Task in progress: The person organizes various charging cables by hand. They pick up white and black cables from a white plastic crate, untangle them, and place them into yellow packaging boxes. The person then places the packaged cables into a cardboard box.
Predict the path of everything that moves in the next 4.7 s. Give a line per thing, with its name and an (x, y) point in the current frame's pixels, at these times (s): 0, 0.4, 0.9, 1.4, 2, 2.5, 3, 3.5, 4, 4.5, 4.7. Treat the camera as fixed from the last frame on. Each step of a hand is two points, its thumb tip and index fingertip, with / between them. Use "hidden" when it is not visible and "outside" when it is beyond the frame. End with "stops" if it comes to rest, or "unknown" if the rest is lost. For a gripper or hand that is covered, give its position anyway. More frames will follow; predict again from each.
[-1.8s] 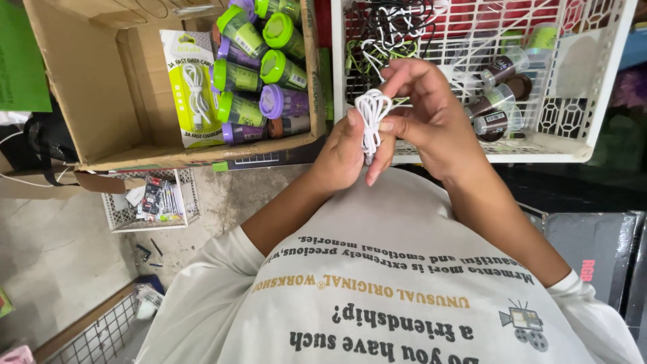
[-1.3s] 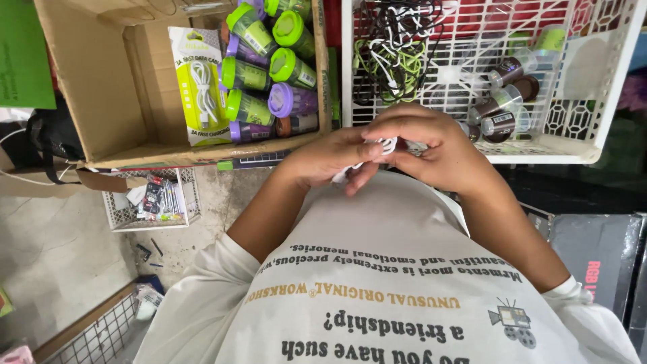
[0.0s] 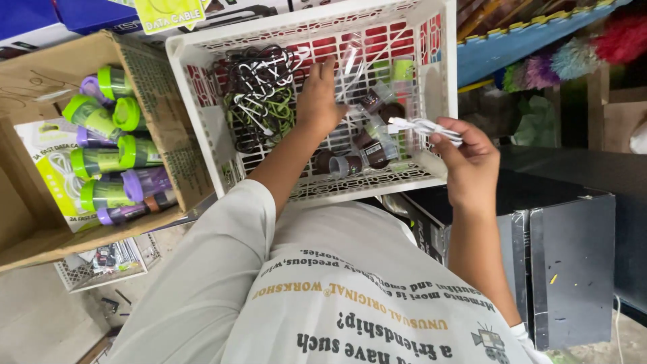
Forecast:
coiled white cable: (425, 128) (399, 126) (327, 137) (313, 151) (265, 167) (264, 148) (251, 132) (255, 139) (258, 128) (268, 132) (251, 153)
clear plastic blister shell: (350, 69) (361, 90) (329, 137) (306, 146) (271, 165) (265, 145) (254, 130) (253, 137) (256, 122) (264, 122) (249, 149)
yellow and white packaging card: (170, 12) (170, 12) (170, 12) (170, 12) (170, 12) (170, 12) outside outside (191, 117) (170, 119) (181, 122)
left hand: (347, 112)/(332, 59) (328, 99)/(335, 88) (321, 140)/(330, 126) (282, 160)/(293, 144) (237, 135)/(280, 147) (134, 23)/(130, 17) (185, 2)/outside (152, 8)/outside (115, 106)/(126, 98) (135, 151)/(170, 109) (173, 138)/(224, 104)
right hand: (435, 138)/(441, 123) (408, 136)/(411, 122) (349, 147)/(339, 136) (344, 141)/(341, 118) (299, 182)/(274, 173) (300, 168)/(276, 155) (292, 155)/(262, 134) (284, 157)/(264, 138) (284, 149)/(272, 128) (286, 148)/(277, 130) (271, 169)/(260, 151)

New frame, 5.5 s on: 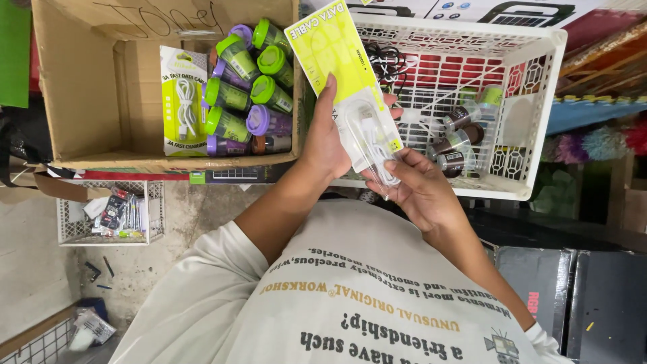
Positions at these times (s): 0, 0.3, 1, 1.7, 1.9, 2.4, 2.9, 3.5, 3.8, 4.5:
coiled white cable: (376, 149) (380, 142) (368, 114) (314, 105) (242, 120) (158, 93) (176, 96) (172, 90) (167, 104) (167, 104)
clear plastic blister shell: (373, 147) (378, 142) (364, 110) (313, 101) (243, 118) (161, 90) (176, 94) (173, 88) (166, 102) (166, 102)
yellow and white packaging card: (344, 86) (355, 97) (349, 94) (316, 89) (260, 106) (157, 85) (174, 92) (173, 91) (166, 98) (166, 98)
tangle of white, green and brown cables: (359, 87) (359, 87) (359, 87) (359, 87) (359, 87) (359, 87) (359, 87) (359, 87) (359, 87) (374, 93)
left hand: (324, 79)/(378, 83) (352, 94)/(390, 98) (361, 100)/(384, 100) (209, 122)/(81, 67) (176, 161)/(119, 94) (128, 131)/(88, 120) (149, 128)/(111, 117) (159, 113)/(109, 88) (244, 110)/(225, 75) (380, 138)/(391, 95)
right hand: (389, 163)/(382, 152) (396, 154)/(391, 154) (385, 152)/(378, 142) (347, 114)/(361, 98) (275, 104)/(279, 85) (140, 63)/(146, 18) (136, 66)/(141, 54) (206, 85)/(193, 78) (425, 98)/(419, 92) (489, 159)/(498, 148)

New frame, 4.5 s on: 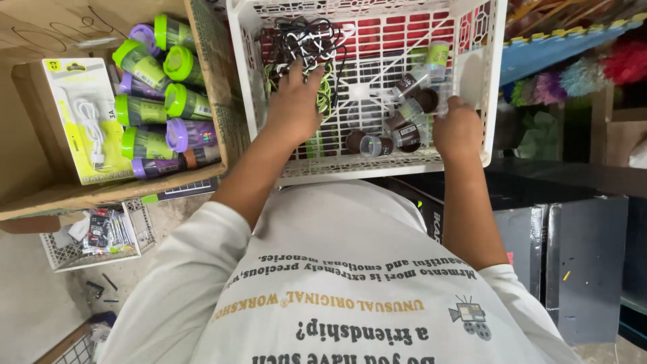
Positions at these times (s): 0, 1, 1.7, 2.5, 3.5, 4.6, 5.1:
black cable: (308, 45) (308, 45) (321, 70) (358, 111) (351, 102) (378, 125) (390, 122)
clear plastic blister shell: hidden (364, 36) (354, 41) (332, 52) stops
tangle of white, green and brown cables: (303, 69) (307, 69) (272, 77) (199, 72) stops
left hand: (317, 118)/(319, 69) (322, 148)/(309, 117) (299, 112)/(283, 50) (344, 132)/(351, 106) (304, 129)/(326, 123) (345, 142)/(331, 108) (328, 83)/(345, 81)
right hand: (443, 117)/(450, 103) (376, 65)/(371, 45) (333, 57)/(322, 48) (377, 112)/(380, 99) (354, 89)/(343, 71) (424, 49)/(400, 38) (503, 62)/(471, 50)

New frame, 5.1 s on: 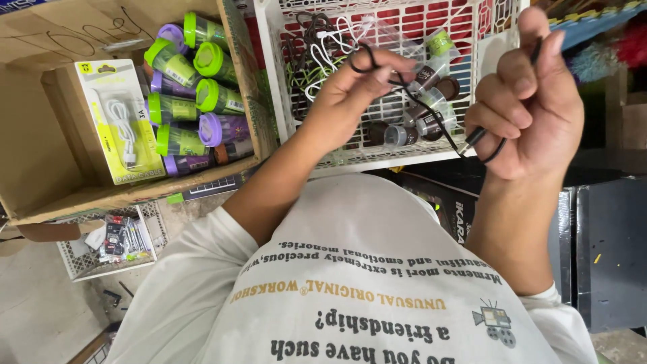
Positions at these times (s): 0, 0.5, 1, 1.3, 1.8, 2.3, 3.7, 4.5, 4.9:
black cable: (435, 113) (388, 86) (410, 107) (397, 99) (391, 114) (396, 109) (427, 128) (414, 103) (389, 100)
left hand: (386, 75)/(401, 73) (375, 85)/(381, 65) (359, 106)/(371, 93) (345, 106)/(355, 105) (372, 145)/(366, 125) (359, 101)/(351, 127) (383, 184)/(406, 145) (391, 92)/(388, 86) (391, 101)/(386, 79)
right hand: (573, 43)/(541, 33) (391, 128)/(396, 91) (416, 95)/(409, 97) (413, 99)/(406, 95) (417, 84)/(412, 82) (408, 83)/(397, 102) (488, 57)/(476, 56) (430, 63)/(408, 57) (399, 70)/(385, 66)

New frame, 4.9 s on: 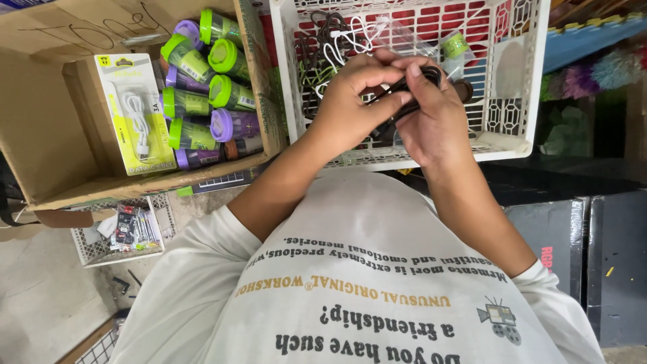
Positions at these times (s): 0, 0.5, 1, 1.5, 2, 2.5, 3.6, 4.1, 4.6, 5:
black cable: (402, 99) (398, 106) (389, 123) (433, 85) (474, 86) (543, 89) (460, 86) (428, 100) (418, 88) (396, 79)
clear plastic blister shell: (406, 38) (406, 38) (406, 38) (406, 38) (406, 38) (423, 60) (399, 64) (393, 74) (371, 79) (395, 67)
left hand: (404, 101)/(401, 78) (394, 135)/(395, 120) (400, 149)/(395, 154) (423, 110)/(417, 119) (453, 113)/(459, 100) (414, 54)/(439, 30) (430, 94)/(431, 90) (355, 67)/(336, 31) (367, 82)/(370, 68) (378, 88)/(389, 77)
right hand: (414, 69)/(400, 64) (404, 73)/(400, 76) (390, 92)/(395, 111) (486, 54)/(466, 50) (487, 71)/(468, 74) (555, 74)/(543, 79) (443, 102)/(455, 85) (403, 107)/(414, 108) (422, 82)/(406, 80) (392, 82)/(386, 77)

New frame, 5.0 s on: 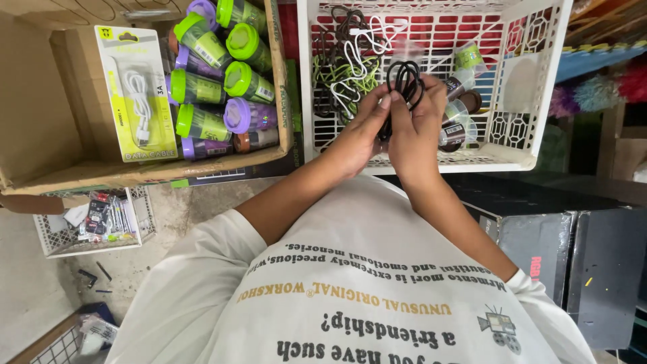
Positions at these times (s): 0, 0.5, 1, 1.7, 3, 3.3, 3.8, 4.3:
black cable: (401, 93) (401, 91) (395, 117) (394, 98) (367, 115) (380, 100) (390, 91) (390, 75)
clear plastic blister shell: (401, 81) (401, 91) (395, 117) (394, 97) (380, 114) (383, 101) (394, 93) (393, 75)
left hand: (383, 100)/(393, 90) (382, 110)/(389, 85) (380, 141)/(400, 115) (370, 108)/(378, 76) (342, 87)/(372, 90) (311, 18)/(327, 12) outside outside
right hand: (398, 96)/(392, 90) (394, 91)/(457, 40) (415, 126)/(421, 71) (409, 107)/(416, 79) (405, 138)/(383, 122) (414, 129)/(394, 109) (419, 121)/(404, 94) (423, 110)/(405, 81)

